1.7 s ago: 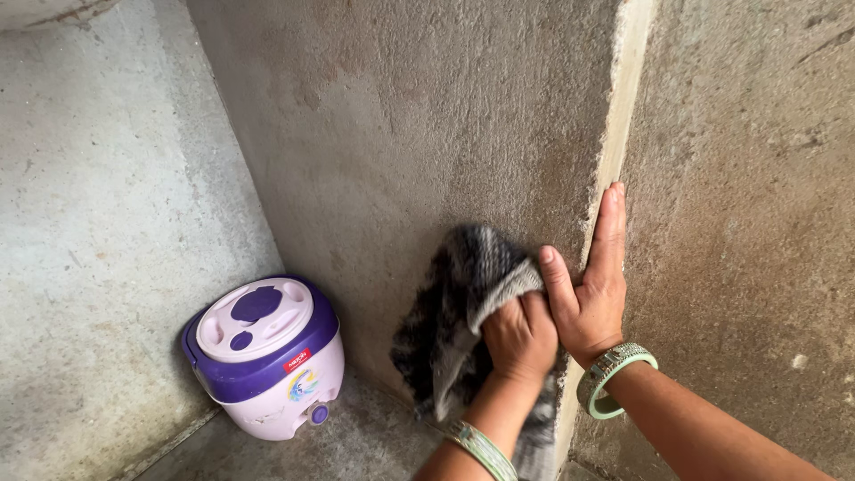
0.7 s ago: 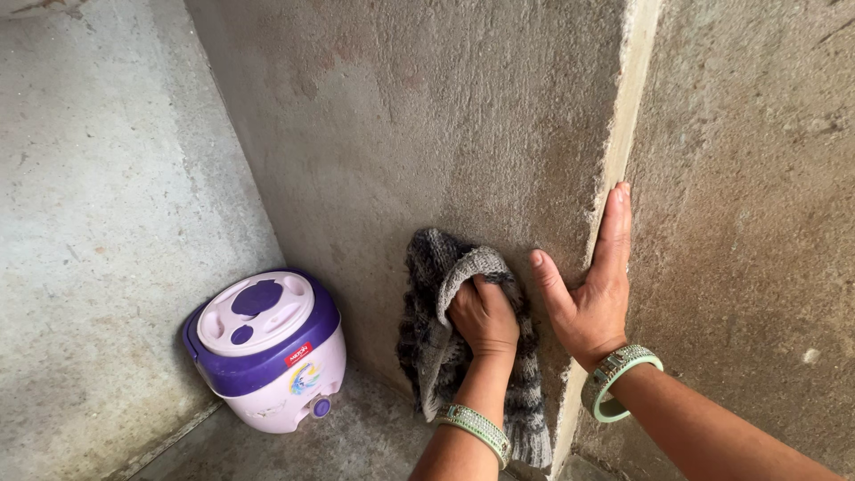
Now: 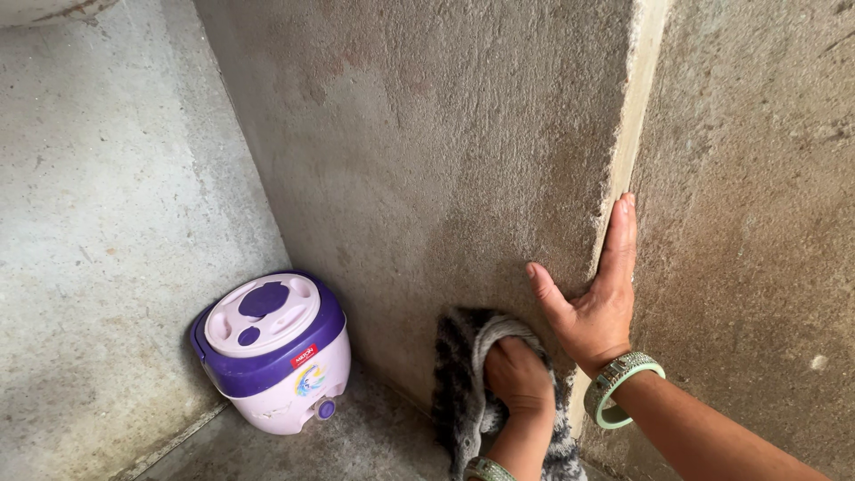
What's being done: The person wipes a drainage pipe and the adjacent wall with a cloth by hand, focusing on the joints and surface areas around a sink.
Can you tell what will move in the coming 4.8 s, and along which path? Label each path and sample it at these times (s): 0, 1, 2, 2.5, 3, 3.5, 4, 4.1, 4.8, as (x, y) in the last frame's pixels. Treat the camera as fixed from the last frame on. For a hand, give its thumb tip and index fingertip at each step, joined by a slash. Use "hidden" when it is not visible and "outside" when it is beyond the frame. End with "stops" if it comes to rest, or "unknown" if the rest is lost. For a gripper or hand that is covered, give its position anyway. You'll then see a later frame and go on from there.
grey and black striped knitted cloth: (484, 387) (427, 353) (460, 446) (476, 445) (590, 418) (692, 445) outside outside outside
left hand: (503, 329)/(513, 326) (410, 285)/(422, 290) (479, 405)/(499, 403) (504, 396)/(529, 383) (540, 318)/(564, 326) (688, 226)/(716, 241) outside outside outside
right hand: (534, 269)/(627, 201) (532, 271)/(626, 203) (533, 272)/(628, 202) (545, 295)/(624, 214) (606, 356)/(610, 304) (728, 386)/(725, 352) outside outside outside

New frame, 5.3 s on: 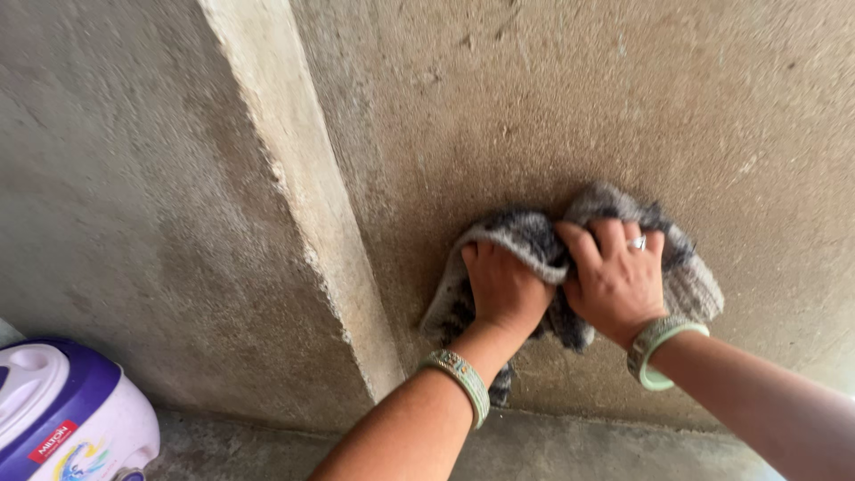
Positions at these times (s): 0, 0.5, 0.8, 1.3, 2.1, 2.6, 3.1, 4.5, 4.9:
grey and black striped knitted cloth: (564, 267) (580, 249) (624, 166) (623, 212) (602, 282) (655, 169) (669, 153) (575, 218) (522, 228)
left hand: (552, 253)/(536, 241) (578, 249)/(564, 230) (629, 152)/(596, 139) (627, 214)/(611, 192) (591, 298)/(580, 274) (645, 186)/(639, 189) (675, 165)/(650, 166) (567, 208)/(557, 178) (513, 230)/(495, 180)
right hand: (570, 265)/(563, 224) (597, 262)/(601, 194) (643, 174)/(684, 66) (636, 236)/(673, 163) (607, 320)/(610, 249) (646, 229)/(717, 100) (659, 194)/(732, 65) (564, 247)/(603, 149) (513, 248)/(507, 166)

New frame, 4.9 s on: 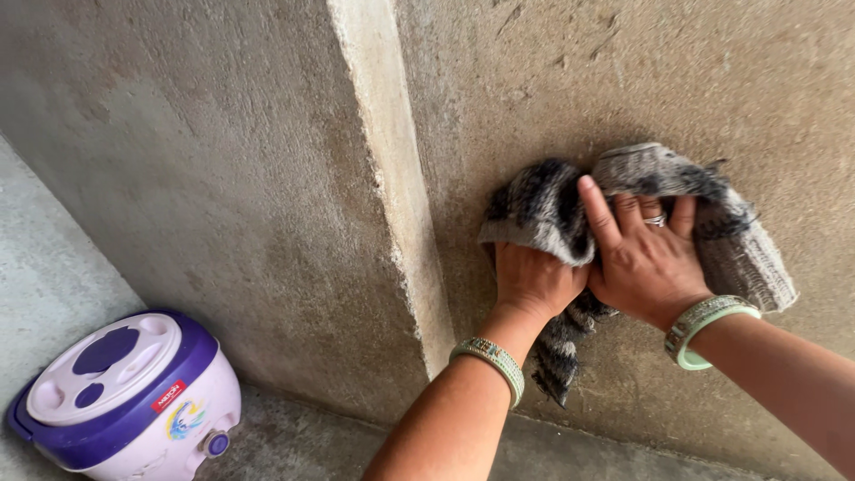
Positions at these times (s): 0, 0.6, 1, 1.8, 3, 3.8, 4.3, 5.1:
grey and black striped knitted cloth: (601, 240) (546, 296) (544, 334) (575, 320) (562, 390) (576, 288) (569, 311) (556, 325)
left hand: (592, 242)/(577, 192) (537, 307)/(511, 276) (544, 359)/(515, 322) (588, 330)/(568, 312) (552, 409)/(541, 381) (580, 296)/(570, 272) (581, 328)/(567, 307) (577, 304)/(561, 291)
right hand: (589, 260)/(589, 178) (538, 334)/(498, 279) (540, 369)/(495, 327) (595, 353)/(590, 313) (594, 423)/(572, 395) (587, 325)/(589, 290) (578, 362)/(594, 339) (580, 332)/(590, 292)

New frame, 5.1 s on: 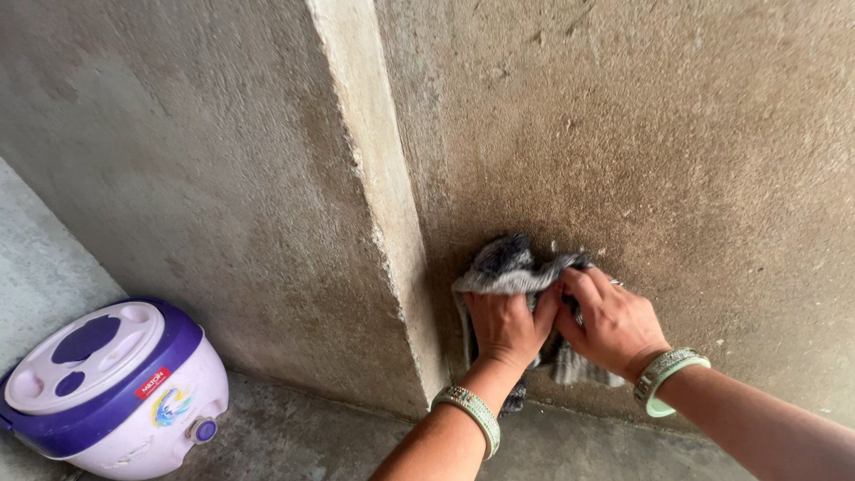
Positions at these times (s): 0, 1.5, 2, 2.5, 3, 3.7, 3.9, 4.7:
grey and black striped knitted cloth: (534, 305) (528, 297) (528, 305) (522, 303) (535, 287) (599, 264) (622, 275) (678, 325)
left hand: (554, 283)/(539, 271) (530, 267)/(533, 275) (521, 272)/(529, 279) (521, 277)/(527, 280) (537, 255)/(546, 249) (634, 252)/(634, 242) (667, 263)/(666, 255) (724, 335)/(718, 335)
right hand: (558, 311)/(567, 272) (553, 307)/(556, 276) (549, 313)/(548, 263) (548, 313)/(552, 282) (560, 298)/(565, 246) (645, 289)/(655, 261) (672, 305)/(682, 275) (699, 372)/(720, 368)

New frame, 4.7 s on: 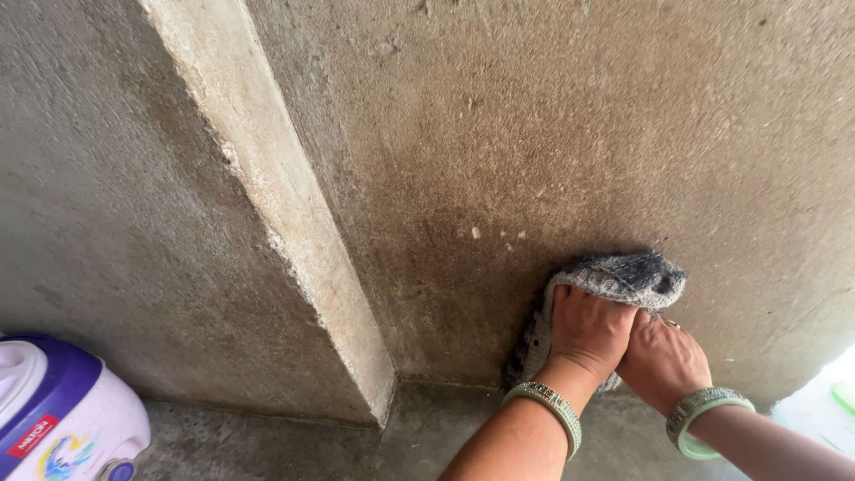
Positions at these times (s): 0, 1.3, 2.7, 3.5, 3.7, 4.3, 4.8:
grey and black striped knitted cloth: (598, 301) (483, 353) (455, 385) (451, 399) (456, 404) (477, 432) (453, 400)
left hand: (637, 307)/(633, 307) (478, 341)/(478, 337) (425, 379)/(420, 389) (420, 400)/(416, 405) (420, 414)/(416, 412) (420, 436)/(412, 438) (408, 373)/(399, 378)
right hand: (620, 343)/(639, 336) (491, 377)/(492, 343) (454, 404)/(429, 365) (459, 414)/(435, 381) (457, 425)/(438, 400) (443, 460)/(438, 447) (427, 403)/(419, 370)

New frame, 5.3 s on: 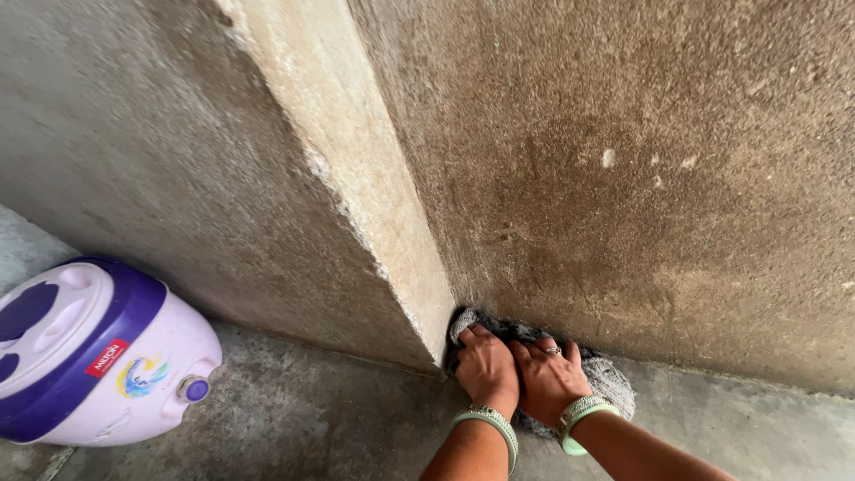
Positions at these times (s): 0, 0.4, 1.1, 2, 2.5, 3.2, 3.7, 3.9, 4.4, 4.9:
grey and black striped knitted cloth: (537, 367) (538, 369) (539, 381) (547, 459) (570, 421) (558, 401) (565, 408) (562, 418) (553, 423) (587, 416)
left hand: (484, 335)/(479, 343) (491, 338)/(484, 346) (495, 356)/(486, 354) (491, 452)/(483, 454) (514, 354)/(499, 345) (552, 378)/(552, 347) (550, 392)/(551, 359) (550, 406)/(553, 370) (551, 415)/(525, 373) (580, 394)/(567, 355)
right hand: (512, 388)/(515, 337) (517, 383)/(518, 337) (517, 414)/(514, 364) (560, 471)/(543, 445) (600, 365)/(595, 355) (565, 394)/(563, 350) (570, 411)/(562, 358) (570, 422)/(563, 371) (556, 429)/(542, 375) (590, 403)/(583, 360)

